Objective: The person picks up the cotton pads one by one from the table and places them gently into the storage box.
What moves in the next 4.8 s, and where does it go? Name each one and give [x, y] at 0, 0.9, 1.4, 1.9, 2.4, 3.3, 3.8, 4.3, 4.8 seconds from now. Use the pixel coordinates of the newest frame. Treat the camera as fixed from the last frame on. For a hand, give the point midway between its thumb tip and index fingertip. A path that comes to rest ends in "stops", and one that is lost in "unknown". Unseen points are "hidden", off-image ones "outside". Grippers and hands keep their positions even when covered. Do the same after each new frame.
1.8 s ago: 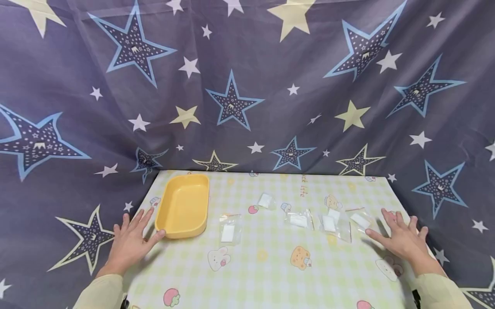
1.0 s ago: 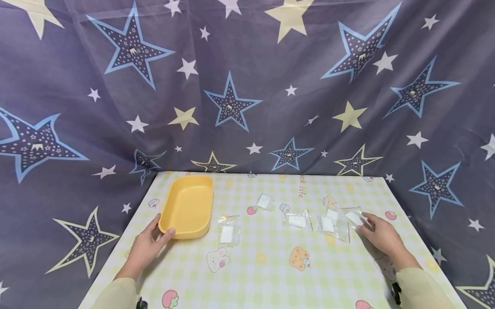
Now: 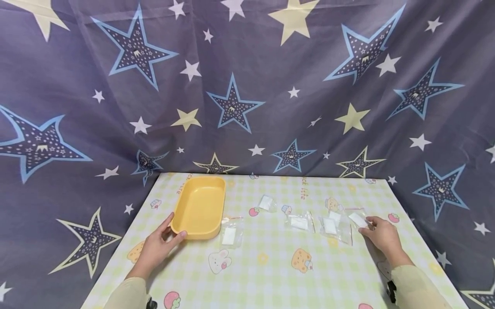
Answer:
cotton pad in clear bag: [358, 220] [360, 218] [363, 211] [352, 206] [329, 198] [274, 195] [246, 198] [215, 209] [200, 217]
right hand: [356, 223] [360, 221] [361, 211] [350, 203] [328, 196] [273, 193] [245, 196] [215, 206] [201, 212]

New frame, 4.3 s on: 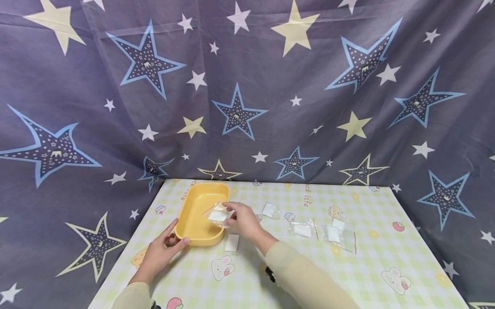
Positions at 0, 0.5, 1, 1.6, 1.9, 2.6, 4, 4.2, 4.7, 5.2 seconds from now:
cotton pad in clear bag: [219, 215] [203, 223] [199, 231] stops
right hand: [219, 211] [205, 217] [206, 217] [206, 217] [207, 216] [220, 214] [230, 236] [230, 235] [232, 234] [236, 231]

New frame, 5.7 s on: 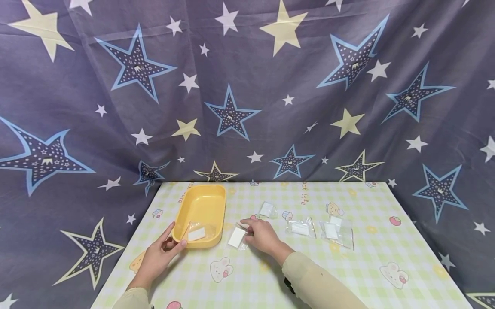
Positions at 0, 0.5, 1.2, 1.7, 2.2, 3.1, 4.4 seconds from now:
cotton pad in clear bag: [237, 237] [239, 234] [236, 219] [221, 213] [206, 221] [205, 230] [205, 230]
right hand: [236, 229] [240, 224] [237, 210] [223, 204] [210, 209] [211, 212] [223, 210]

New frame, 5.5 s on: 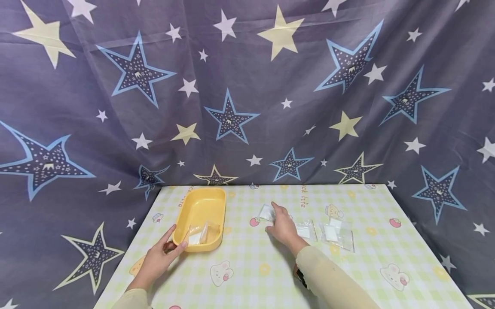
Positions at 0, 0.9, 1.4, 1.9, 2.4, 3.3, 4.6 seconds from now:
cotton pad in clear bag: [267, 212] [265, 213] [264, 215] [263, 216] [263, 217] [251, 213] [211, 222]
right hand: [263, 213] [261, 216] [261, 217] [261, 218] [260, 217] [247, 213] [210, 222]

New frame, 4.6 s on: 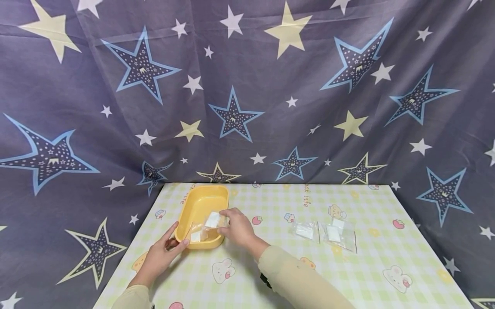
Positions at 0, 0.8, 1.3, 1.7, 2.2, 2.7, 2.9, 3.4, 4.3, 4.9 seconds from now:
cotton pad in clear bag: [214, 220] [203, 218] [211, 208] stops
right hand: [213, 220] [205, 220] [206, 216] [207, 217] [210, 217] [230, 218] [244, 220] [291, 227] [309, 231] [301, 229]

